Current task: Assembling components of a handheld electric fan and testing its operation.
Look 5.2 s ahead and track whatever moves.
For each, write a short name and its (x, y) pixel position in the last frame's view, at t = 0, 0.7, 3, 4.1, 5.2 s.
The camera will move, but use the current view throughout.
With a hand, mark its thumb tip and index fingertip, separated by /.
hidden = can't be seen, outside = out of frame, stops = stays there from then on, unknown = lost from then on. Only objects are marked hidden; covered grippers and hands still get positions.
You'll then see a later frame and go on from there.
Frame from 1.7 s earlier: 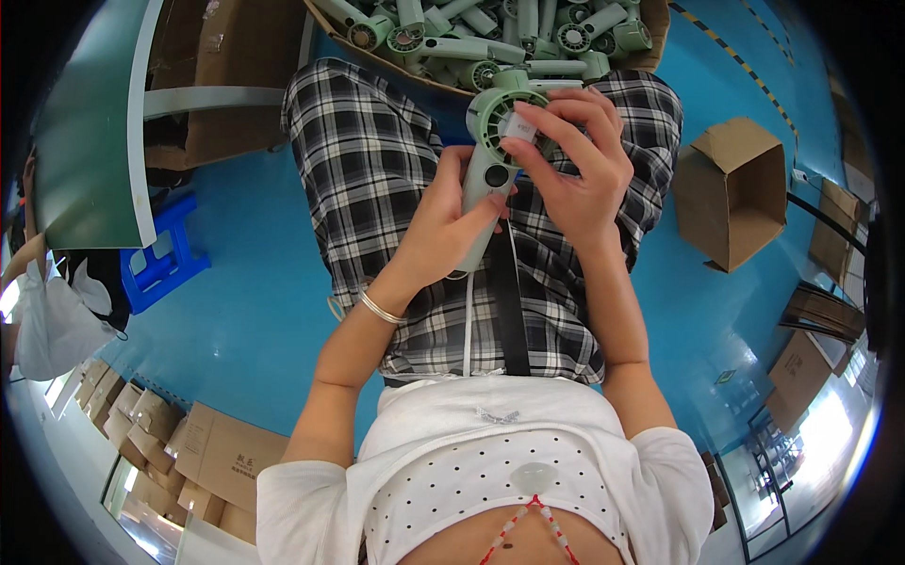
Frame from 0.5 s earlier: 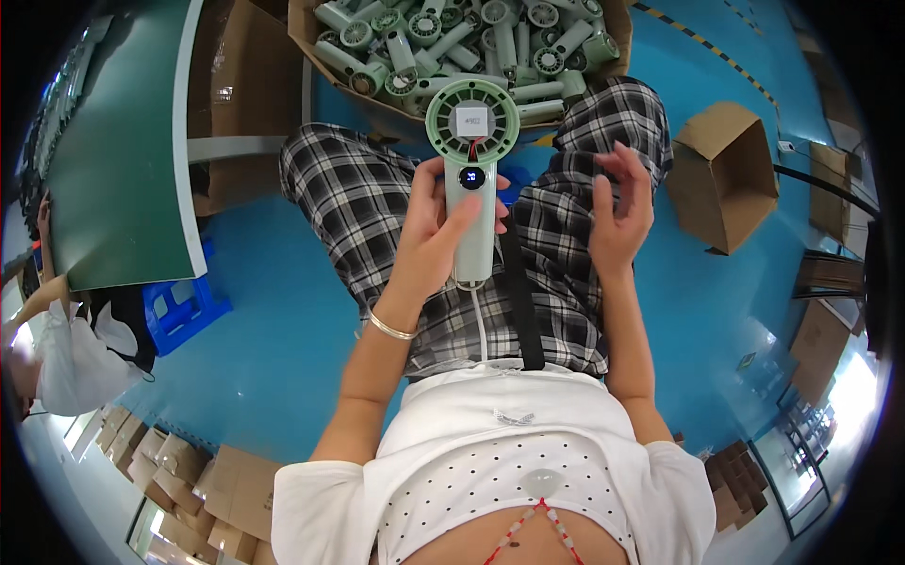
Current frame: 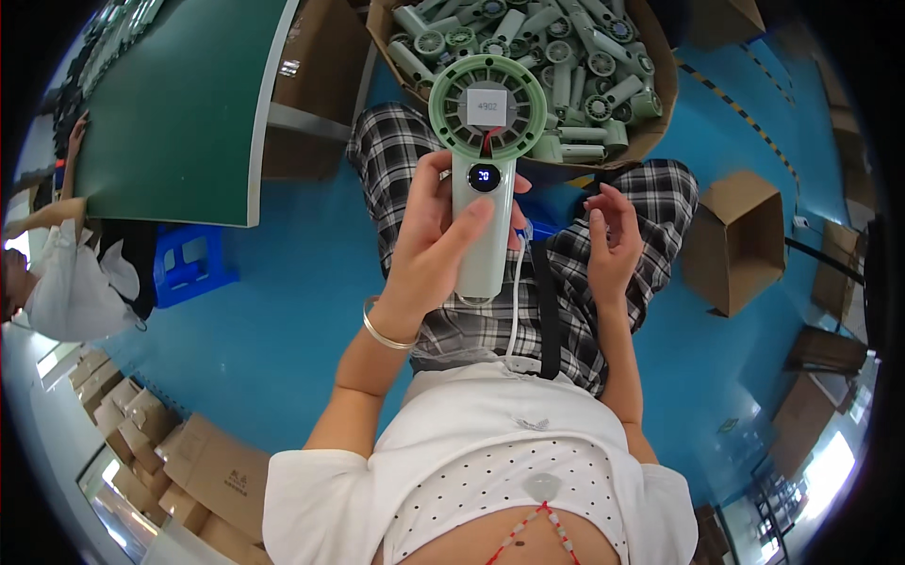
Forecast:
mint green handheld fan: (484, 175) (512, 177) (384, 187) (436, 194) (445, 222)
round silver metal cap: hidden hidden hidden (475, 222) (461, 156)
left hand: (489, 201)/(480, 159) (524, 201)/(493, 154) (392, 191)/(385, 191) (445, 205)/(428, 178) (464, 236)/(444, 199)
right hand: (597, 210)/(603, 187) (563, 178)/(556, 165) (385, 187)/(388, 178) (483, 226)/(476, 205) (478, 176)/(454, 135)

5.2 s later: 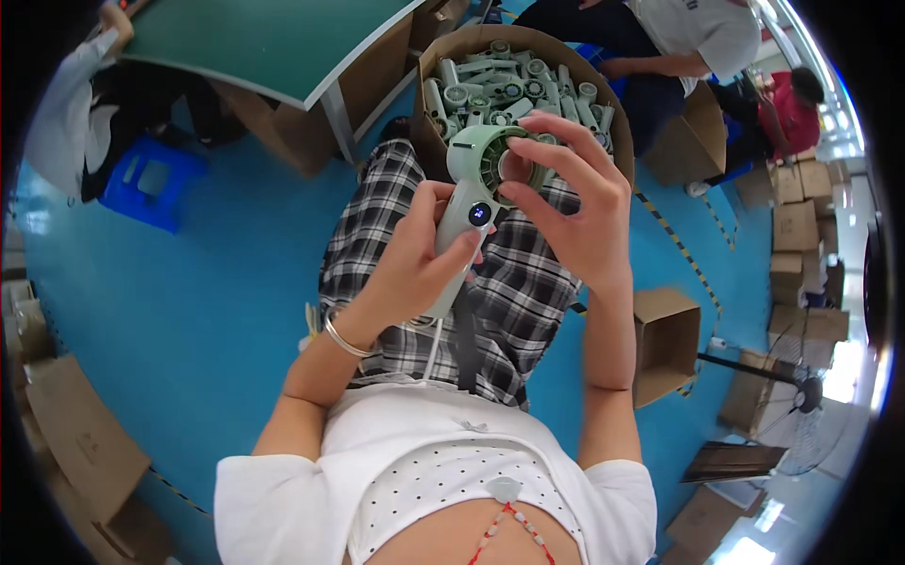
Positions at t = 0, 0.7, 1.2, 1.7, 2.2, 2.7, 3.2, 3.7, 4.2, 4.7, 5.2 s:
mint green handheld fan: (471, 213) (453, 200) (424, 143) (392, 52) (308, 24) (292, 24) stops
round silver metal cap: (515, 165) (497, 153) (455, 117) (396, 53) outside (306, 1) stops
left hand: (475, 233)/(467, 202) (465, 213)/(459, 192) (437, 182)/(428, 166) (384, 115)/(375, 103) (301, 41)/(303, 42) (292, 37)/(294, 43) stops
right hand: (514, 186)/(522, 148) (491, 178)/(496, 126) (493, 196)/(491, 188) (469, 213)/(469, 208) (463, 219)/(462, 215) (458, 226)/(459, 220) stops

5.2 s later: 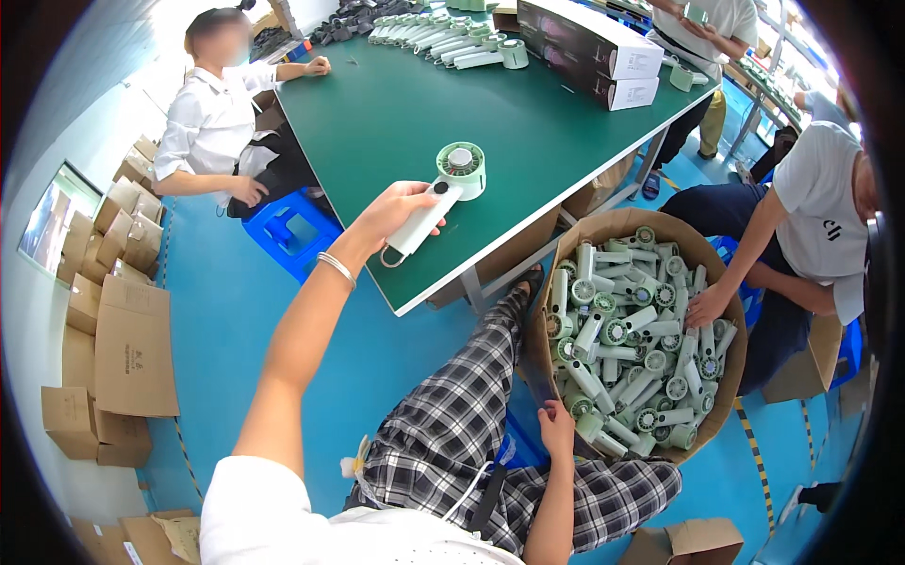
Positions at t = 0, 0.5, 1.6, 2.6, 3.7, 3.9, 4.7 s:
mint green handheld fan: (438, 195) (472, 144) (528, 83) stops
round silver metal cap: (461, 157) (483, 123) hidden hidden hidden hidden hidden
mint green handheld fan with blue square pad: hidden hidden (575, 330) (605, 387) (555, 404) (554, 403) (538, 405)
left hand: (439, 197)/(445, 200) (467, 171)/(455, 142) (433, 281)/(440, 240) (574, 392)/(581, 350) (532, 361)/(535, 373) (531, 364)/(538, 363) (536, 353)/(555, 343)
right hand: (541, 410)/(547, 403) (538, 416)/(545, 408) (576, 356)/(583, 353) (577, 422)/(603, 401) (525, 442)/(551, 419) (522, 441)/(554, 419) (510, 443)/(540, 420)

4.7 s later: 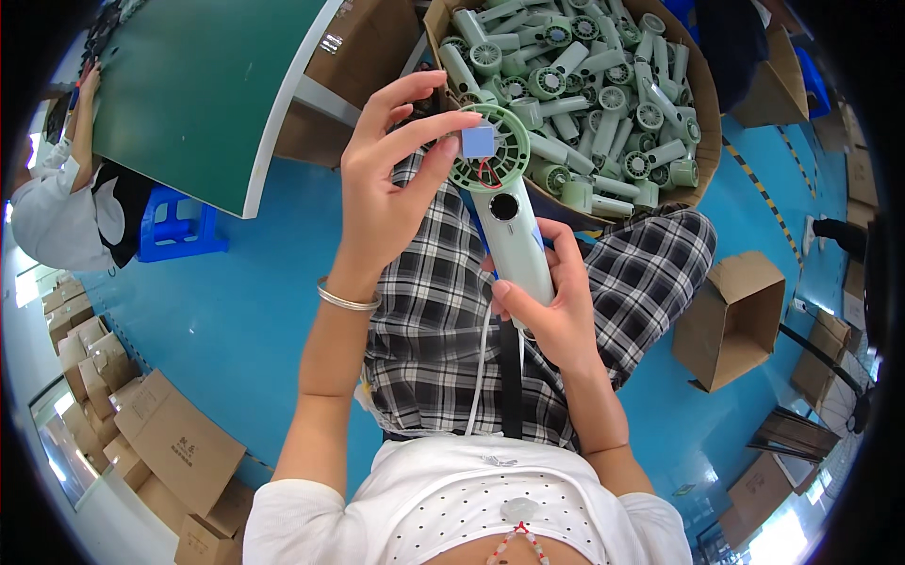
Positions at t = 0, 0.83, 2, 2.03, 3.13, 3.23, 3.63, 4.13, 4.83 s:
mint green handheld fan with blue square pad: (505, 209) (495, 214) (500, 226) (501, 226) (492, 269) (492, 265) (495, 247) (503, 225) (504, 244)
left hand: (453, 146)/(470, 118) (446, 177)/(447, 140) (467, 189)/(456, 154) (471, 191)/(458, 156) (492, 230)/(493, 174) (492, 227)/(493, 173) (494, 211)/(486, 158) (494, 197)/(481, 142) (495, 210)/(491, 137)
right hand: (496, 285)/(518, 230) (492, 289)/(518, 233) (495, 301)/(527, 240) (495, 301)/(527, 241) (504, 261)/(511, 245) (505, 251)/(512, 236) (506, 235)/(510, 223) (513, 235)/(523, 206) (500, 262)/(488, 229)

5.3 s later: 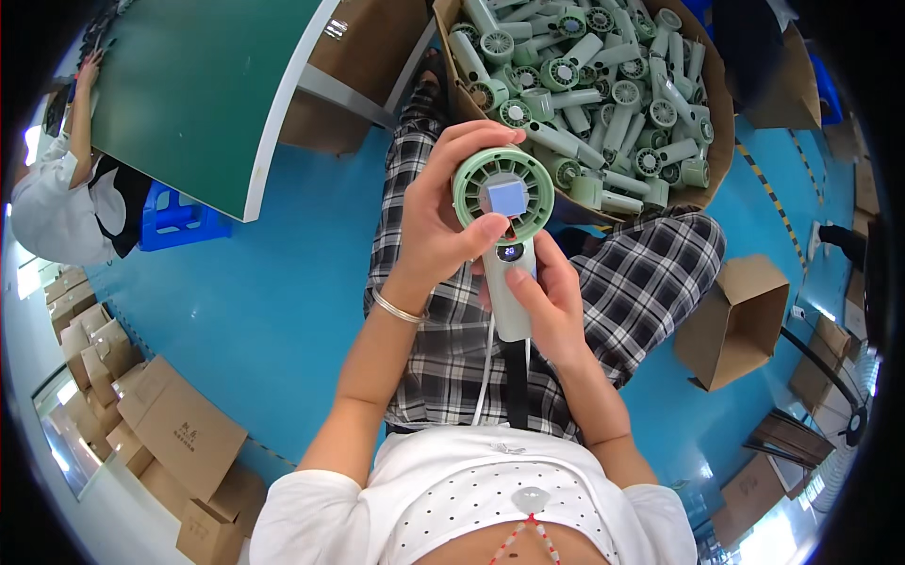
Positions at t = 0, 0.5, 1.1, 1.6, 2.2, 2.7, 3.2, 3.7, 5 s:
mint green handheld fan with blue square pad: (509, 250) (510, 250) (506, 252) (503, 252) (503, 253) (504, 253) (501, 252) (503, 254) outside
left hand: (511, 219)/(505, 135) (515, 271)/(508, 130) (515, 255)/(508, 136) (505, 255)/(509, 135) (490, 246)/(510, 136) (488, 245)/(512, 138) (480, 242)/(509, 138) (477, 240)/(510, 139) outside
right hand: (510, 269)/(497, 229) (505, 272)/(495, 235) (504, 273)/(494, 222) (504, 271)/(495, 228) (499, 274)/(493, 237) (499, 273)/(495, 239) (499, 272)/(493, 238) (499, 272)/(496, 240) (534, 184)/(529, 171)

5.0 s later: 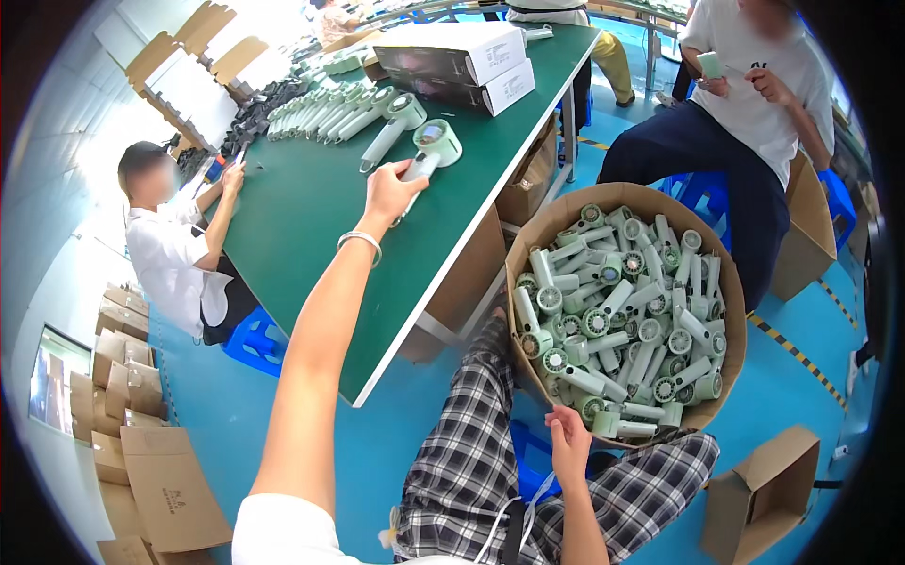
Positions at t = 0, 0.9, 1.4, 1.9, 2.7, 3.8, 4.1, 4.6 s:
mint green handheld fan with blue square pad: (423, 165) (397, 112) (432, 152) hidden hidden hidden hidden hidden
mint green handheld fan: (595, 345) (591, 340) (590, 316) (528, 484) (540, 461) stops
left hand: (427, 182)/(413, 161) (378, 125)/(364, 110) (445, 454)/(439, 415) (519, 493)/(539, 464) (530, 474)/(528, 432) stops
right hand: (556, 421)/(555, 410) (587, 349)/(612, 347) (586, 352)/(602, 331) (587, 485)/(546, 462) (533, 473)/(541, 451) stops

